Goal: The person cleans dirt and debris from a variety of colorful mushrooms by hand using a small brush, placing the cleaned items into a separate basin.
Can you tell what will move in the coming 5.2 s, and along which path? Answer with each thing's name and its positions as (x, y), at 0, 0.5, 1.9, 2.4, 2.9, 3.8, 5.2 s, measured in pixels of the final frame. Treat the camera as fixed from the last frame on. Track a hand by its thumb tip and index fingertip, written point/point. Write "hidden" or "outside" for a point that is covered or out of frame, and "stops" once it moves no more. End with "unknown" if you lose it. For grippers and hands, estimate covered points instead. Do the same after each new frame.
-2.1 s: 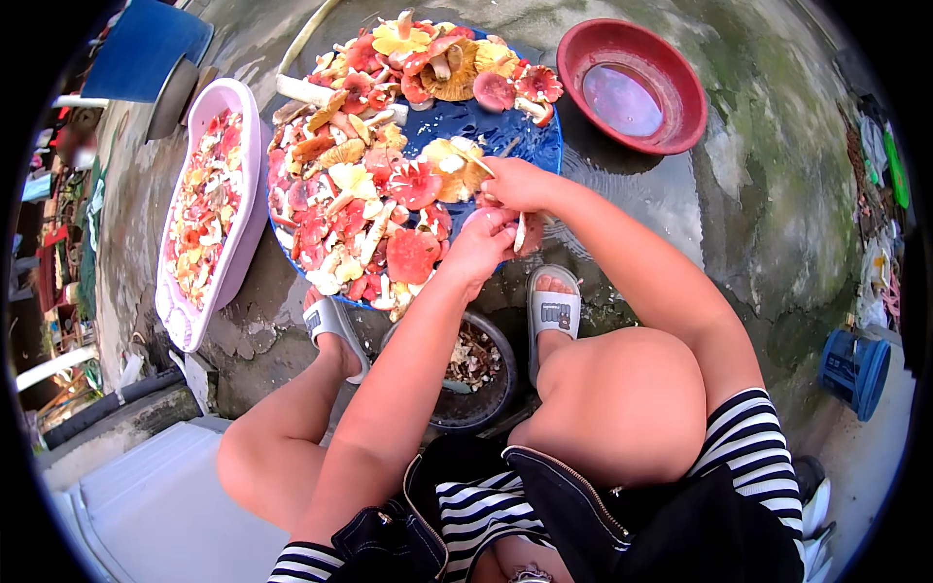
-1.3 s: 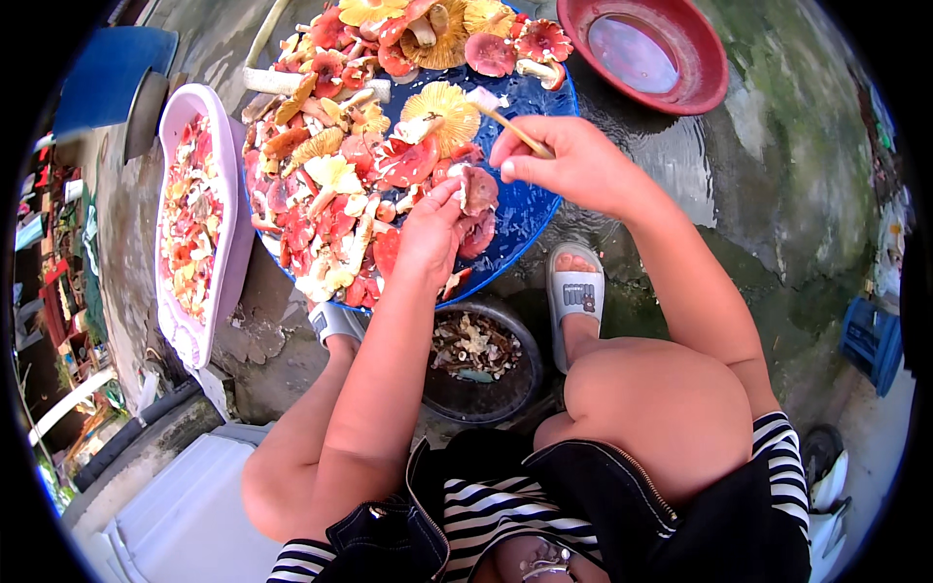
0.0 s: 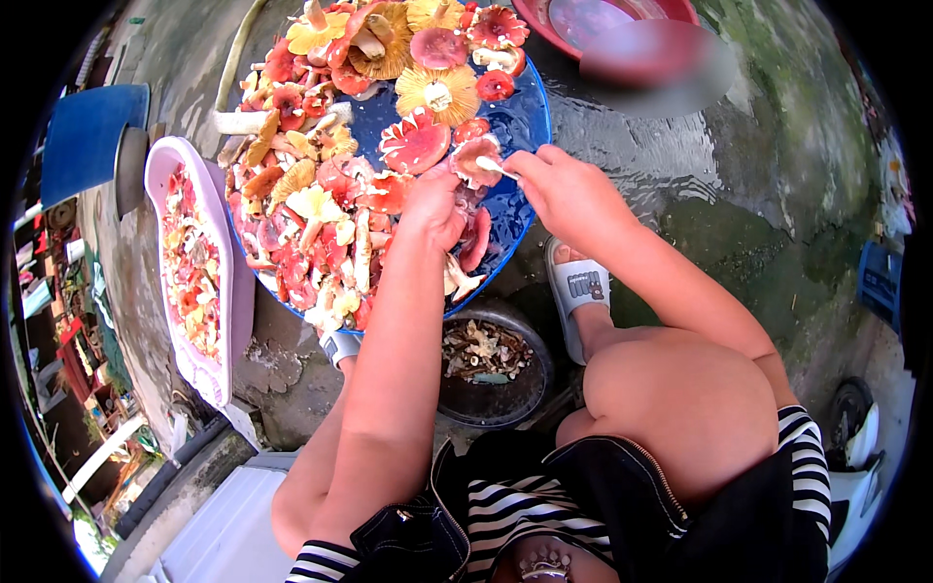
toothbrush: (496, 168) (492, 171) (505, 165) (561, 127) (524, 164) (473, 124) (513, 161)
dusky red mushroom with white stem: (475, 160) (474, 171) (205, 239) hidden hidden hidden hidden
small red button-capped mushroom: (471, 131) (471, 131) (471, 131) (508, 183) (513, 190) (461, 145) (482, 169)
left hand: (472, 156)/(486, 146) (469, 164)/(480, 151) (188, 259)/(193, 242) (484, 195)/(481, 165) (502, 204)/(499, 201) (465, 147)/(487, 145) (481, 186)/(475, 182)
right hand: (527, 183)/(520, 168) (525, 188)/(517, 176) (535, 179)/(523, 164) (576, 150)/(568, 143) (548, 182)/(546, 164) (489, 166)/(498, 140) (540, 179)/(542, 167)

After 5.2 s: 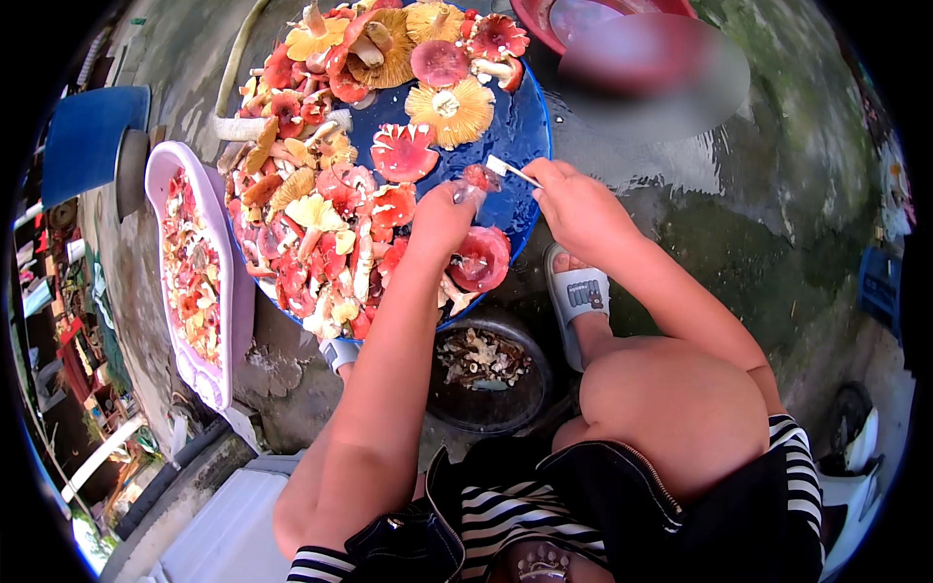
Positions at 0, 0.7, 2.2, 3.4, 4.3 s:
toothbrush: (510, 171) (481, 188) (470, 180) (508, 170) (510, 173)
small red button-capped mushroom: (478, 179) (477, 177) (473, 192) (389, 192) hidden
left hand: (478, 195)/(472, 190) (474, 191)/(482, 187) (471, 205)/(467, 181) (385, 211)/(392, 193) (473, 255)/(450, 208)
right hand: (537, 189)/(539, 176) (516, 199)/(497, 181) (523, 195)/(495, 171) (531, 188)/(518, 169) (533, 192)/(523, 174)

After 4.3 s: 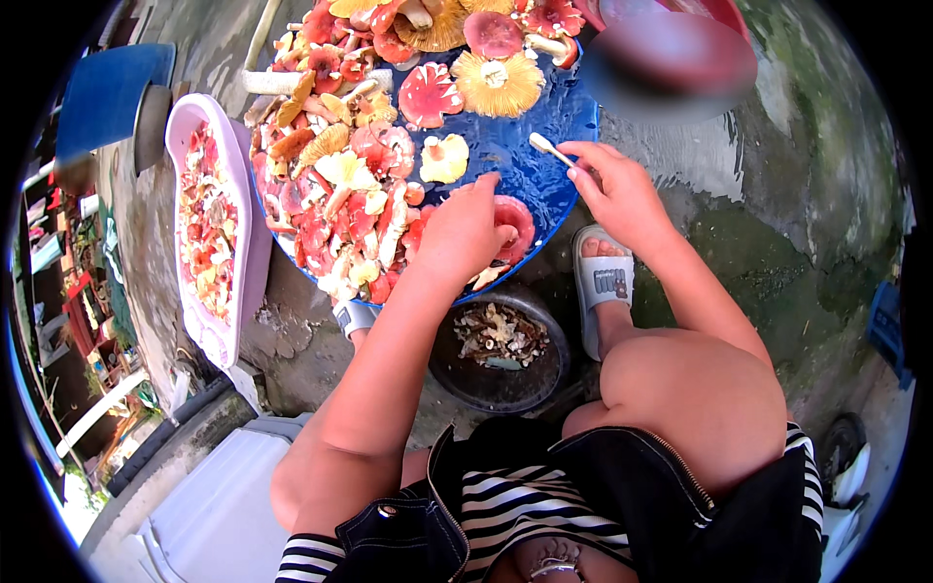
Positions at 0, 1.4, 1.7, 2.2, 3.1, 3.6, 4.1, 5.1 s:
toothbrush: (553, 150) (527, 155) (536, 155) (520, 152) (522, 132) (549, 124) (543, 141) (558, 140)
pinkish-red wide-capped mushroom: (509, 229) (499, 178) (497, 175) (503, 178) (512, 183) (518, 181) (487, 171) (487, 176)
left hand: (506, 228)/(486, 178) (498, 169)/(489, 156) (496, 166)/(498, 151) (501, 165)/(504, 151) (523, 174)/(525, 162) (516, 172)/(524, 162) (477, 161)/(496, 145) (468, 165)/(490, 146)
right hand: (574, 172)/(565, 153) (558, 176)/(554, 161) (558, 182)/(554, 167) (554, 179)/(552, 166) (538, 164)/(546, 157) (562, 155)/(571, 153) (566, 169)/(565, 148) (540, 183)/(546, 175)

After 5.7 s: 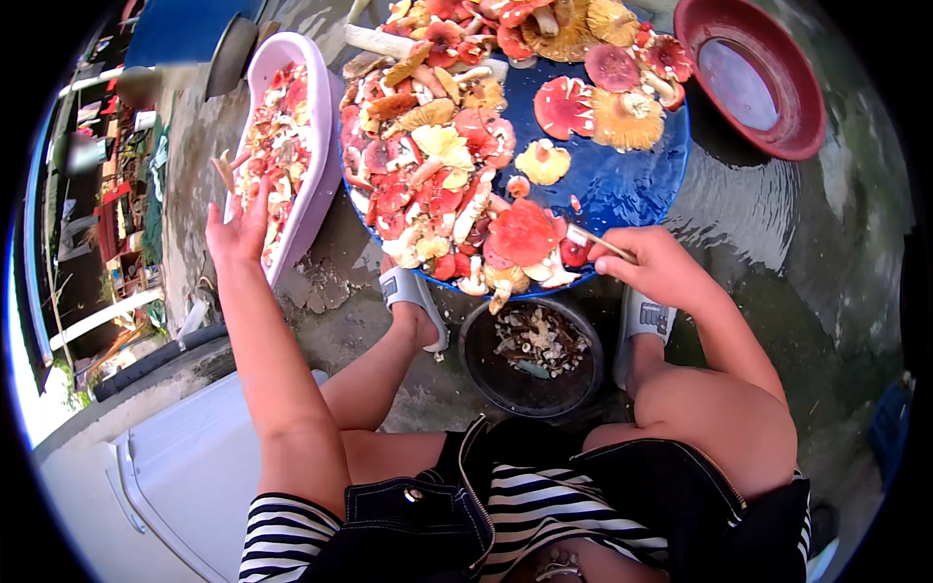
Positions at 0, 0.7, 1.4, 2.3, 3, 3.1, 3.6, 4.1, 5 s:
toothbrush: (601, 243) (649, 190) (644, 198) (647, 190) (649, 191) (631, 205) (636, 201) (640, 150) (646, 159)
small bright red flat-capped mushroom: hidden hidden hidden hidden (602, 198) (607, 184) (597, 177) (587, 179) (580, 176)
left hand: (227, 191)/(251, 172) (580, 246)/(581, 232) (549, 256)/(549, 240) (569, 316)/(577, 300) (594, 216)/(594, 207) (604, 199)/(603, 195) (601, 187)/(607, 184) (591, 189)/(593, 186) (588, 188)/(587, 181)
right hand: (607, 263)/(609, 260) (654, 217)/(652, 187) (657, 223)/(647, 192) (661, 218)/(653, 184) (665, 225)/(660, 201) (657, 229)/(652, 207) (647, 222)/(651, 202) (647, 186)/(654, 177) (656, 194)/(664, 186)

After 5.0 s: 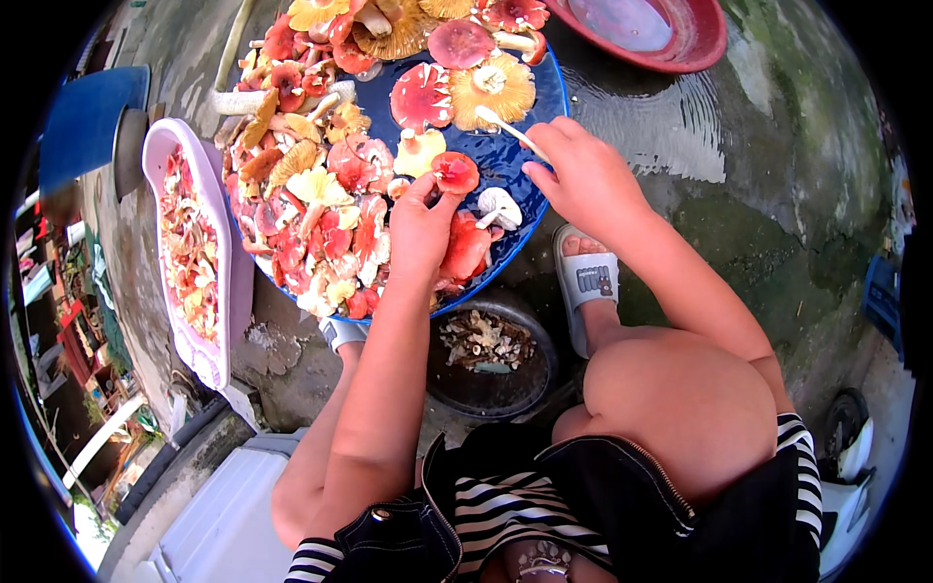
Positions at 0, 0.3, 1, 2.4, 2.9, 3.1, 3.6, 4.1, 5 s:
toothbrush: (510, 131) (476, 144) (479, 251) (426, 269) (407, 246) (422, 244) (382, 228) (525, 201) (548, 147)
small bright red flat-capped mushroom: (453, 173) (429, 183) (399, 207) (356, 233) (316, 226) (333, 219) (277, 220) (460, 151) (477, 182)
left hand: (464, 183)/(463, 175) (441, 189)/(440, 182) (415, 217)/(426, 195) (368, 247)/(372, 222) (332, 234)/(333, 208) (347, 228)/(348, 201) (298, 225)/(295, 195) (475, 163)/(477, 143) (487, 193)/(474, 185)
right hand: (533, 164)/(540, 152) (515, 163)/(508, 148) (488, 218)/(475, 198) (474, 197)/(472, 181) (501, 334)/(490, 324) (483, 208)/(487, 197) (502, 358)/(506, 336) (544, 178)/(550, 155) (571, 174)/(558, 123)

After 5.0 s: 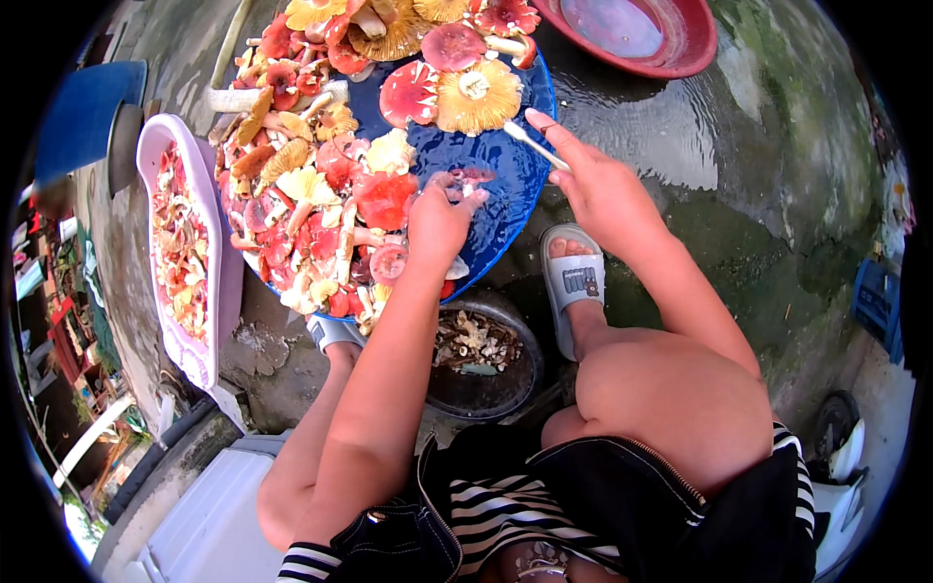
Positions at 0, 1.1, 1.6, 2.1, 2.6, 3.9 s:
toothbrush: (536, 147) (575, 167) (568, 197) (539, 156) (512, 182) hidden
small bright red flat-capped mushroom: (466, 182) (483, 178) (493, 164) (499, 175) (483, 181) (478, 196)
left hand: (476, 193)/(464, 185) (490, 191)/(487, 178) (502, 178)/(499, 166) (502, 188)/(503, 170) (484, 192)/(482, 173) (483, 202)/(481, 187)
right hand: (559, 175)/(547, 124) (564, 180)/(557, 178) (553, 177)/(546, 179) (568, 176)/(549, 146) (554, 197)/(526, 172) (794, 536)/(721, 570)

